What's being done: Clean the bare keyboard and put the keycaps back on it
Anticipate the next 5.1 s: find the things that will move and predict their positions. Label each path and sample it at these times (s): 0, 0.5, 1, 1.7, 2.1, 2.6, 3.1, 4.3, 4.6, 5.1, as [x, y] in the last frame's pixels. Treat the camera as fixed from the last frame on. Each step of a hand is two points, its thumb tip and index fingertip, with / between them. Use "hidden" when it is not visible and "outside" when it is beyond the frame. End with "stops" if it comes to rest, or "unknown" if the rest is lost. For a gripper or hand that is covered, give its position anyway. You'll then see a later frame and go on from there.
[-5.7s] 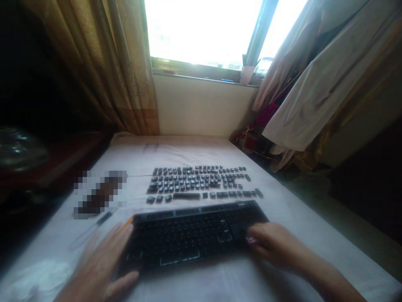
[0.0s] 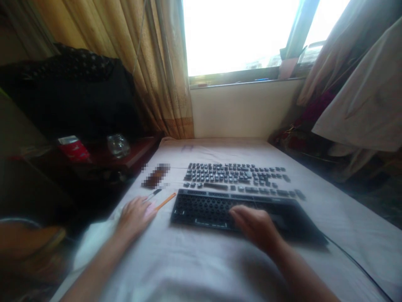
black keyboard without keycaps: [242, 214] [242, 214] [242, 214] [242, 214] [242, 214] [242, 214] [232, 214] [232, 213] stops
small pink cleaning wipe: [151, 215] [163, 212] [189, 228] [193, 226] [200, 233] [215, 223] [300, 209] [226, 194] [216, 203] [211, 210]
left hand: [152, 209]/[153, 204] [163, 214]/[168, 206] [184, 228]/[189, 225] [188, 227]/[193, 225] [186, 233]/[193, 223] [173, 234]/[180, 224] [175, 217]/[174, 204] [177, 193]/[179, 191] [175, 196]/[178, 190] [174, 195]/[178, 191]
right hand: [234, 212]/[231, 217] [229, 216]/[224, 217] [193, 223]/[192, 228] [195, 222]/[190, 214] [207, 229]/[199, 218] [219, 214]/[216, 211] [300, 195]/[304, 197] [227, 192]/[227, 197] [220, 203]/[215, 197] [215, 208]/[209, 208]

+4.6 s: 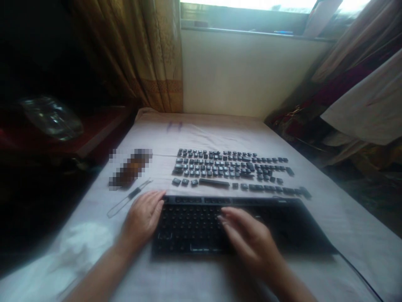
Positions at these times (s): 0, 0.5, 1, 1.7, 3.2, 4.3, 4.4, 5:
small pink cleaning wipe: [221, 218] [213, 225] [210, 231] [204, 241] [199, 250] hidden hidden hidden
right hand: [229, 223]/[222, 214] [222, 231]/[214, 231] [218, 235]/[212, 235] [214, 245]/[207, 250] [211, 249]/[208, 263] [182, 237]/[180, 248] [182, 233]/[179, 244] [175, 214]/[175, 220]

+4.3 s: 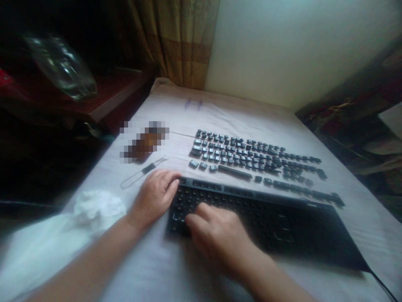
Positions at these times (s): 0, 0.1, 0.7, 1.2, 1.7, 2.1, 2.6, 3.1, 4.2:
small pink cleaning wipe: hidden hidden hidden [183, 206] [184, 195] [189, 194] [195, 193] [195, 200] hidden
right hand: [198, 221]/[195, 231] [198, 217]/[195, 228] [193, 197]/[191, 203] [191, 210]/[190, 219] [192, 197]/[190, 204] [189, 200]/[185, 203] [201, 193]/[198, 200] [207, 204]/[204, 210] [208, 199]/[206, 207]

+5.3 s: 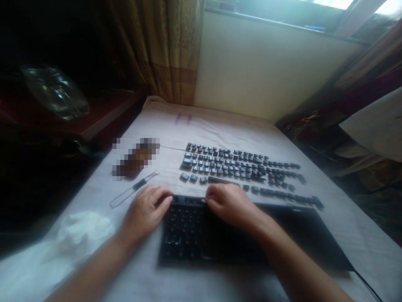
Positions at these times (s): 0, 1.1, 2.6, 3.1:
small pink cleaning wipe: [204, 200] [201, 204] [268, 205] [273, 205]
right hand: [210, 199]/[207, 202] [209, 207]/[206, 210] [278, 206]/[274, 209] [281, 210]/[271, 209]

